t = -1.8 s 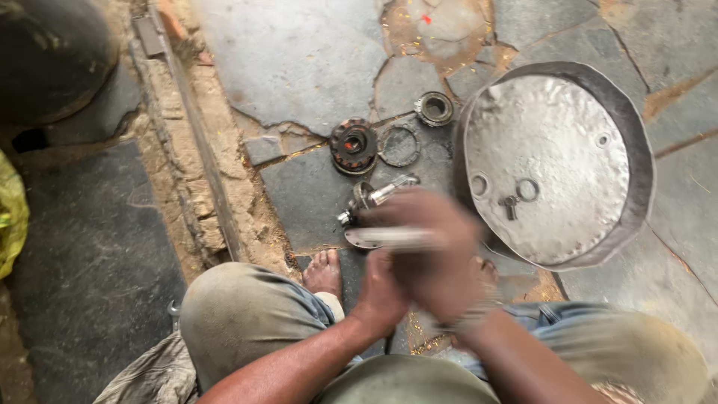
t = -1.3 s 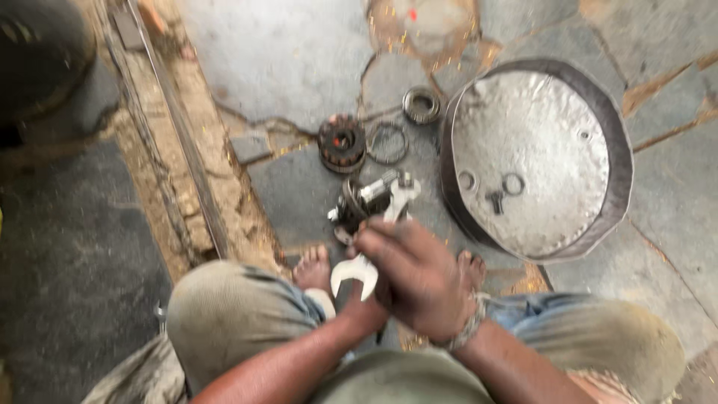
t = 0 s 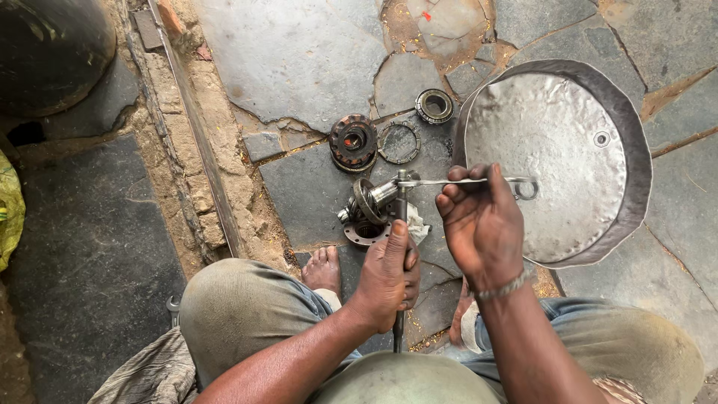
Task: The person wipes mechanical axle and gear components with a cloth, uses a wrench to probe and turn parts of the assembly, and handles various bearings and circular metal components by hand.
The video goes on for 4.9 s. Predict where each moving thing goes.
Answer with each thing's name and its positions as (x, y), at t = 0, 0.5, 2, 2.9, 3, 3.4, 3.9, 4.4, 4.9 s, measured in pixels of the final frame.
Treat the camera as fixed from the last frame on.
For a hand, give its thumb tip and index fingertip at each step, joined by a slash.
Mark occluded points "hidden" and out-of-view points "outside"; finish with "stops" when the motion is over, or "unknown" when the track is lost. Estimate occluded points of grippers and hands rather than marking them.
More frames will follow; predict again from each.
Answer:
silver open-ended wrench: (462, 182) (333, 236) (338, 211) (448, 173) (447, 173) (464, 178) (331, 207) (514, 183) (445, 176)
dark metal rod with bolt end: (401, 264) (375, 276) (379, 265) (398, 262) (397, 262) (398, 263) (378, 270) (384, 252) (385, 265)
left hand: (395, 224)/(405, 262) (400, 246)/(395, 264) (408, 266)/(398, 270) (387, 223)/(402, 264) (387, 224)/(403, 265) (399, 230)/(406, 267) (402, 282)/(399, 260) (380, 218)/(394, 237) (371, 214)/(390, 245)
right hand: (502, 165)/(479, 176) (315, 270)/(307, 245) (320, 227)/(326, 219) (475, 155)/(463, 163) (472, 156)/(461, 163) (496, 158)/(473, 169) (321, 217)/(316, 209) (572, 176)/(528, 183) (480, 156)/(460, 168)

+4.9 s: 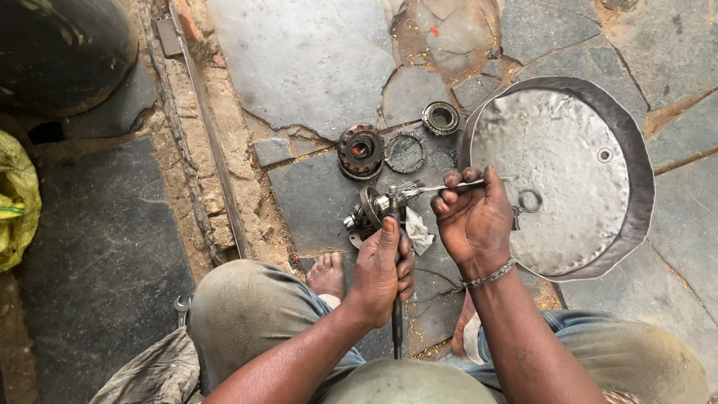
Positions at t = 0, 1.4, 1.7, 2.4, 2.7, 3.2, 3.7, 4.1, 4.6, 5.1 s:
silver open-ended wrench: (458, 186) (431, 262) (476, 204) (469, 207) (461, 242) (442, 281) (457, 211) (443, 212) (446, 211) (451, 214)
dark metal rod with bolt end: (397, 272) (391, 289) (400, 281) (407, 284) (402, 288) (389, 290) (399, 283) stops
left hand: (385, 221)/(402, 252) (398, 235)/(404, 269) (394, 225)/(405, 265) (416, 234)/(416, 273) (415, 243)/(416, 272) (403, 254)/(401, 280) (396, 232)/(404, 272) (401, 234)/(408, 273) (402, 232)/(409, 272) (410, 236)/(412, 272)
right hand: (493, 167)/(473, 179) (416, 257)/(413, 253) (521, 187)/(494, 196) (505, 186)/(480, 201) (462, 233)/(446, 231) (399, 294)/(399, 269) (485, 192)/(474, 204) (463, 193)/(458, 203) (470, 193)/(463, 203) (478, 197)/(469, 208)

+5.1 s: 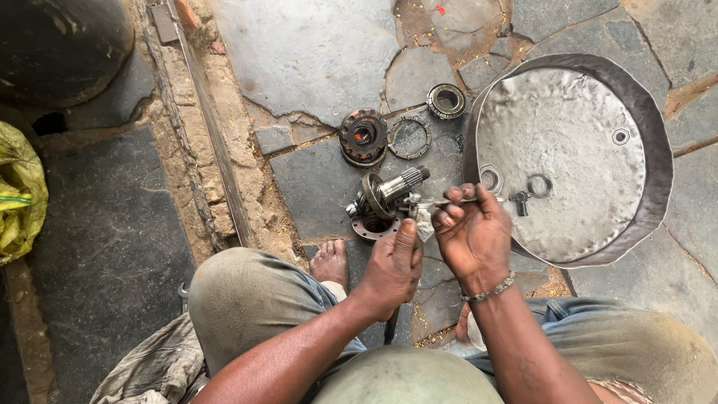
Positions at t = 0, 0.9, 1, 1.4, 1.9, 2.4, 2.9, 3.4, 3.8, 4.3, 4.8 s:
silver open-ended wrench: (454, 202) (360, 251) (492, 244) (472, 195) (452, 199) (480, 237) (333, 245) (498, 209) (476, 210) (472, 215) (489, 237)
dark metal rod with bolt end: (401, 274) (377, 282) (386, 271) (399, 271) (400, 274) (396, 273) (382, 277) (403, 277) (407, 276) (405, 276) (401, 278)
left hand: (410, 225)/(413, 261) (398, 249)/(393, 268) (381, 215)/(393, 251) (391, 211)/(403, 259) (401, 220)/(409, 265) (420, 238)/(413, 260) (411, 276)/(417, 266) (414, 230)/(418, 262) (413, 228)/(418, 265) (417, 231)/(417, 265) (419, 233)/(412, 264)
right hand: (482, 184)/(473, 195) (362, 265)/(358, 242) (442, 220)/(453, 211) (510, 173)/(495, 184) (479, 174)/(473, 185) (457, 228)/(464, 231) (323, 265)/(316, 251) (549, 191)/(522, 201) (520, 191)/(501, 201) (512, 194)/(494, 208) (501, 232)/(476, 231)

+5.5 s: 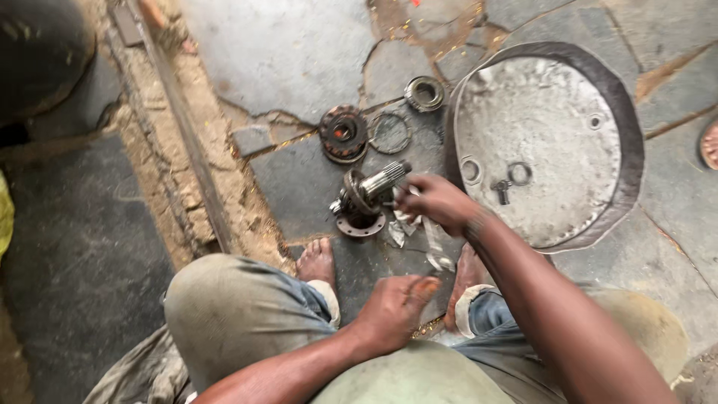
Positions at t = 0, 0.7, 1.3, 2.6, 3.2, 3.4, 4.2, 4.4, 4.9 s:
silver open-ended wrench: (430, 228) (453, 244) (471, 256) (441, 215) (445, 225) (443, 223) (445, 228) (441, 244) (417, 234)
dark metal rod with bolt end: (398, 309) (387, 290) (378, 275) (392, 287) (392, 287) (394, 286) (376, 282) (375, 283) (393, 309)
left hand: (435, 286)/(431, 291) (423, 263)/(417, 278) (398, 241)/(394, 273) (408, 248)/(401, 281) (410, 251)/(404, 284) (407, 245)/(410, 267) (396, 236)/(393, 247) (394, 235)/(392, 246) (424, 278)/(415, 275)
right hand: (402, 210)/(399, 203) (411, 310)/(386, 282) (465, 199)/(466, 199) (461, 184)/(451, 180) (483, 196)/(478, 192) (477, 199)/(473, 195) (492, 206)/(482, 215) (464, 247)/(456, 248) (398, 215)/(399, 216)

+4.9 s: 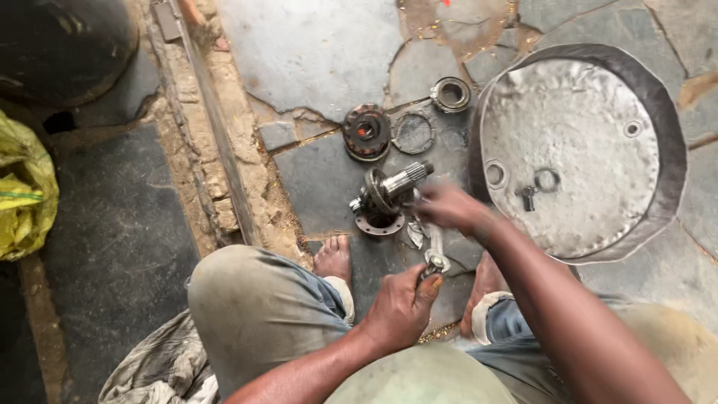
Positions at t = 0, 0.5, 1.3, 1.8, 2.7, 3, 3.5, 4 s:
silver open-ended wrench: (433, 230) (433, 226) (432, 217) (461, 221) (430, 187) (472, 229) (504, 228) (516, 217)
dark metal rod with bolt end: (404, 303) (404, 296) (405, 285) (404, 280) (405, 280) (401, 283) (414, 287) (418, 282)
left hand: (437, 274)/(429, 271) (431, 272)/(428, 270) (429, 258)/(424, 260) (432, 250)/(426, 257) (435, 251)/(425, 260) (433, 247)/(425, 250) (448, 261)/(438, 258) (457, 274)/(439, 265)
right hand: (415, 210)/(416, 212) (389, 288)/(376, 265) (453, 250)/(435, 209) (489, 194)/(488, 186) (418, 168)/(418, 174) (489, 217)/(481, 220) (534, 205)/(513, 205) (533, 191)/(524, 186)

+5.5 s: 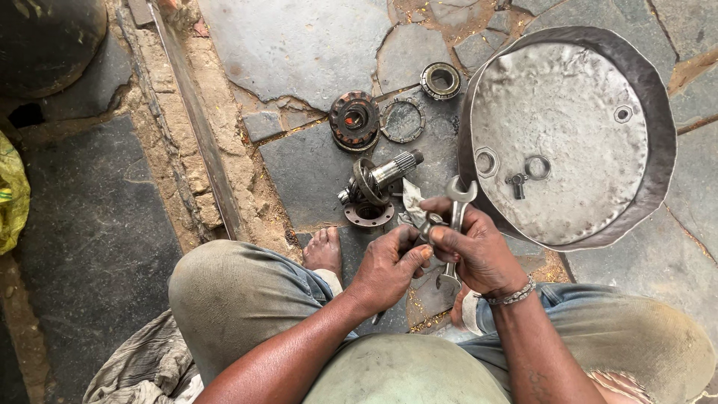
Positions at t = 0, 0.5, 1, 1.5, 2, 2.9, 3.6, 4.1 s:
silver open-ended wrench: (454, 230) (455, 228) (456, 229) (467, 224) (458, 228) (420, 250) (518, 185) (509, 167)
dark metal rod with bolt end: (404, 269) (404, 271) (403, 273) (407, 266) (380, 239) (397, 233) (514, 180) (533, 139)
left hand: (430, 250)/(425, 248) (432, 252)/(424, 249) (430, 251)/(421, 248) (434, 257)/(424, 250) (368, 193)/(372, 200) (384, 205)/(389, 193) (319, 202)/(319, 188) (343, 146)/(342, 132)
right hand: (436, 233)/(430, 212) (432, 227)/(435, 210) (438, 231)/(431, 216) (435, 226)/(447, 213) (439, 222)/(435, 209) (401, 251)/(398, 242) (524, 162)/(520, 165) (507, 153)/(509, 149)

